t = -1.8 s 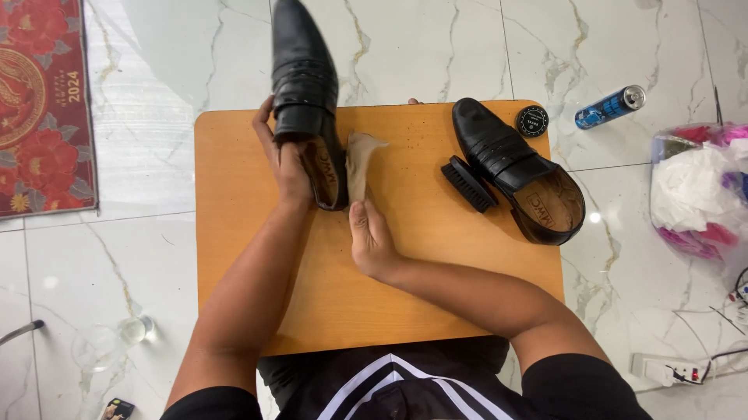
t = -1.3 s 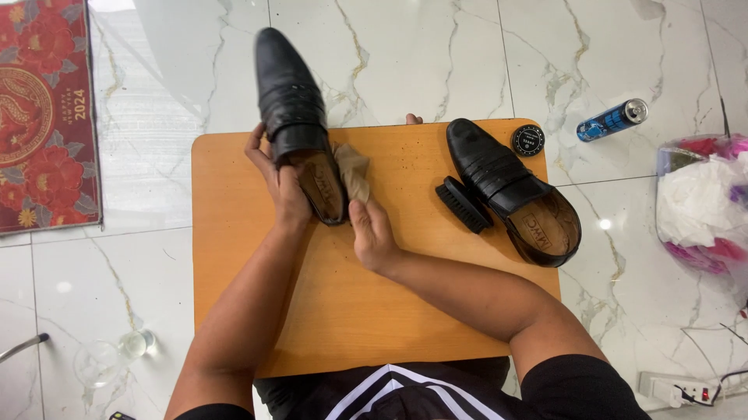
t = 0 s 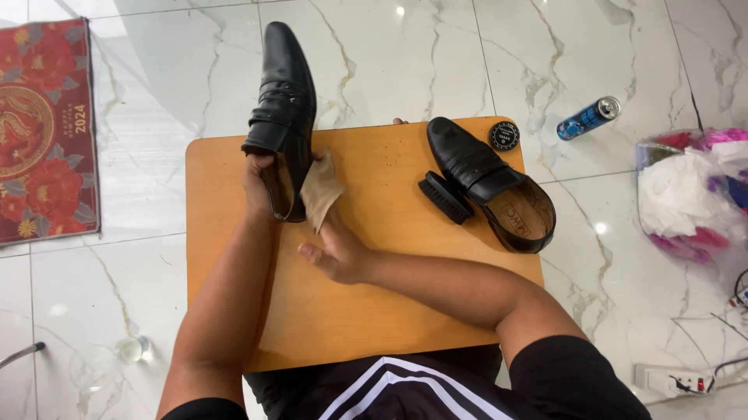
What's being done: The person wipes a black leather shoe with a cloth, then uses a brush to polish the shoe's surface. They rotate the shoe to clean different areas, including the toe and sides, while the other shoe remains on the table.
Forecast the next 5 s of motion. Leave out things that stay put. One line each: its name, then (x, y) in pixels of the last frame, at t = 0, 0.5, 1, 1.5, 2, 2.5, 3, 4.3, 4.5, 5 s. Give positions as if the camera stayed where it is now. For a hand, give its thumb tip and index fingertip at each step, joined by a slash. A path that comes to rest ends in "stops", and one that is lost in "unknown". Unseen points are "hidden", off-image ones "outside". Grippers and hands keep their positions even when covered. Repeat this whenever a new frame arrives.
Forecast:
black leather shoe: (282, 117) (324, 141) (347, 166) (334, 185) (280, 134) (247, 134) (360, 185) (340, 184) (348, 173) (346, 173)
beige cloth: (320, 190) (350, 173) (405, 120) (389, 97) (304, 175) (302, 237) hidden (390, 113) (355, 144) (332, 156)
left hand: (267, 157)/(269, 146) (304, 186)/(317, 149) (309, 207)/(334, 141) (310, 188)/(318, 163) (266, 170)/(276, 152) (258, 139)/(278, 130) (327, 199)/(346, 162) (317, 191)/(335, 153) (319, 191)/(328, 153) (315, 178)/(324, 140)
right hand: (299, 252)/(293, 203) (327, 210)/(322, 171) (391, 136)/(363, 113) (387, 122)/(372, 101) (301, 233)/(286, 195) (311, 227)/(292, 222) (363, 153)/(345, 163) (362, 151)/(359, 138) (335, 180)/(322, 162) (335, 166)/(326, 151)

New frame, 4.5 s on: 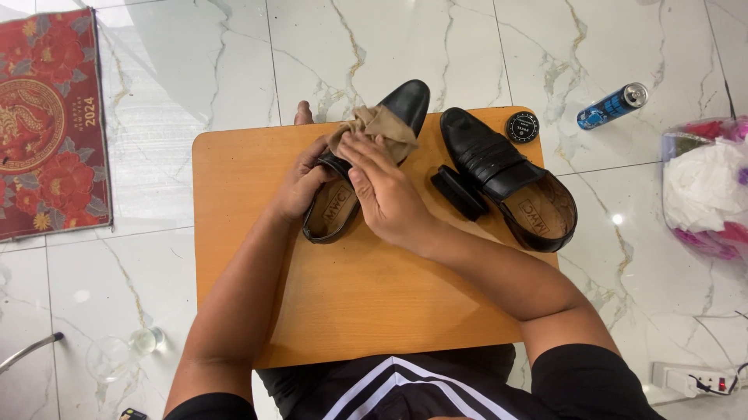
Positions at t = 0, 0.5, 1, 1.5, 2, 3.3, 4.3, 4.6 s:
black leather shoe: (363, 161) (362, 160) (362, 158) (355, 151) (355, 148) (354, 152) stops
beige cloth: (374, 131) (349, 142) (379, 109) (369, 121) (365, 114) (369, 122) (378, 91) (383, 95)
left hand: (333, 179)/(343, 139) (331, 165)/(339, 125) (334, 180)/(333, 113) (324, 175)/(319, 112) (327, 179)/(326, 117) (328, 173)/(329, 143) stops
right hand: (353, 168)/(338, 148) (352, 153)/(342, 137) (379, 117)/(381, 104) (359, 142)/(346, 123) (362, 131)/(354, 111) (354, 145)/(348, 125) (391, 112)/(399, 84) (405, 98)/(403, 94)

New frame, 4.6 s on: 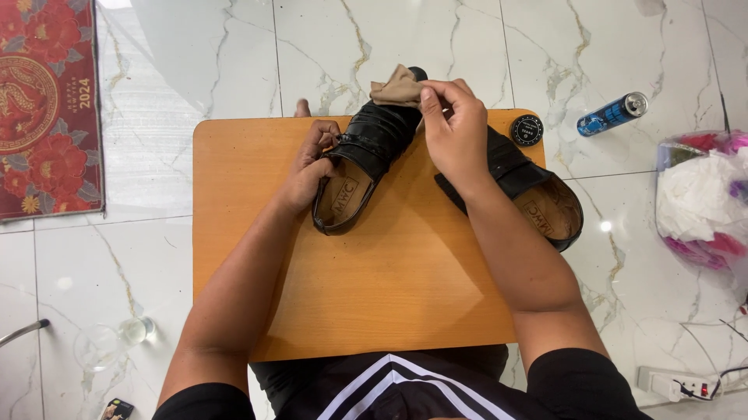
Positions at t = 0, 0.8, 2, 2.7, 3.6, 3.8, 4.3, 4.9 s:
black leather shoe: (368, 147) (365, 149) (370, 155) (371, 158) (371, 165) (374, 169) (377, 180) (374, 181)
beige cloth: (397, 89) (405, 130) (393, 111) (414, 99) (398, 140) (410, 145) (424, 166) (407, 171)
left hand: (335, 172)/(341, 141) (338, 175)/(337, 137) (335, 180)/(343, 142) (329, 183)/(347, 151) (344, 180)/(356, 142) (348, 178)/(360, 151) (348, 189)/(364, 159) (343, 196)/(357, 164)
right hand: (420, 92)/(418, 89) (432, 94)/(439, 75) (377, 131)/(370, 97) (397, 130)/(397, 82) (360, 155)/(361, 122) (362, 153)/(360, 128) (347, 165)/(352, 147) (364, 149)/(351, 145)

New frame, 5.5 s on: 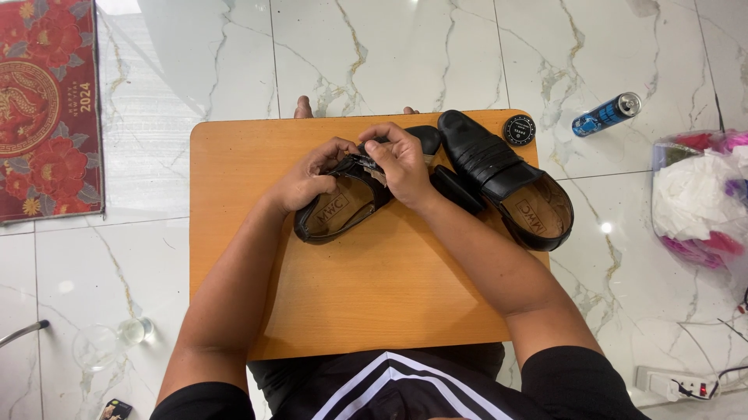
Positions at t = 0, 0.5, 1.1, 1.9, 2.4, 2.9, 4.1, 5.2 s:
black leather shoe: (366, 178) (363, 169) (354, 170) (354, 171) (356, 171) (351, 163) (345, 147) (347, 143)
beige cloth: (383, 175) (434, 135) (395, 157) (408, 132) (374, 155) (364, 129) (344, 165) (352, 162)
left hand: (336, 191)/(357, 153) (323, 183)/(343, 154) (320, 180)/(340, 152) (318, 180)/(340, 152) (327, 184)/(346, 147) (315, 174)/(336, 140) (347, 189)/(343, 124) (348, 187)/(336, 119)
right hand: (368, 145)/(360, 137) (455, 82)/(456, 69) (401, 112)/(393, 96) (438, 97)/(439, 77) (364, 136)/(361, 129) (360, 158)/(347, 130) (352, 178)/(344, 160) (351, 182)/(357, 176)

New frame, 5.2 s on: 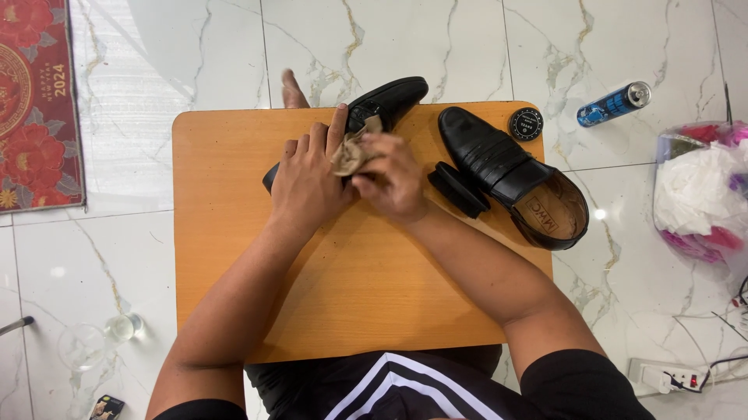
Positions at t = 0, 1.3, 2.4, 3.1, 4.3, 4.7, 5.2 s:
beige cloth: (355, 153) (327, 190) (355, 150) (398, 122) (363, 161) (375, 160) (389, 130)
left hand: (349, 179)/(338, 104) (337, 158)/(331, 107) (348, 179)/(322, 107) (348, 185)/(335, 110) (342, 184)/(349, 127) (346, 181)/(352, 141) (347, 178)/(350, 139)
right hand: (355, 176)/(360, 168) (314, 211)/(322, 162) (355, 156)/(349, 144) (394, 129)/(388, 109) (375, 155)/(361, 157) (367, 153)/(362, 141) (379, 129)/(385, 116)

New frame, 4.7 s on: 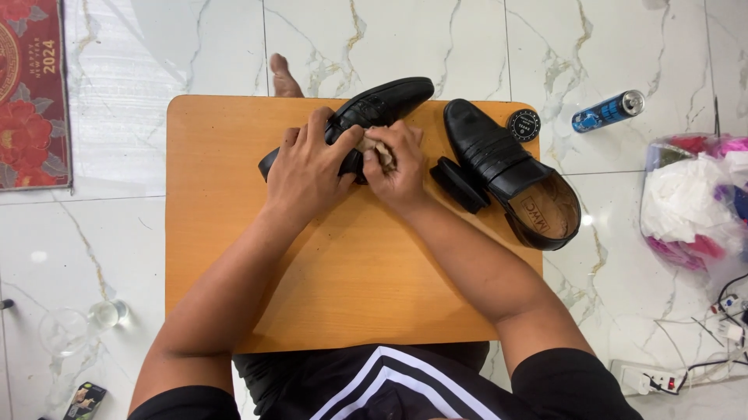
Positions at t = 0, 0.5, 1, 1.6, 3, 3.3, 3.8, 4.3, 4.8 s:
black leather shoe: (348, 131) (349, 131) (350, 133) (350, 132) (317, 132) (315, 132) (323, 126) (320, 126) (314, 124)
beige cloth: (378, 150) (393, 121) (393, 126) (405, 118) (353, 138) (349, 143) (372, 118) (390, 112) (391, 117)
left hand: (346, 171)/(354, 130) (347, 169)/(352, 129) (347, 173)/(358, 131) (346, 174)/(359, 131) (296, 132)/(296, 112) (291, 128)/(292, 114) (297, 137)/(305, 130) (293, 145)/(311, 94) (279, 144)/(306, 92)
right hand: (370, 142)/(366, 130) (383, 119)/(389, 106) (390, 119)/(396, 105) (397, 112)/(397, 101) (360, 139)/(346, 111) (346, 148)/(339, 113) (360, 127)/(365, 98) (407, 108)/(399, 105) (402, 113)/(388, 113)

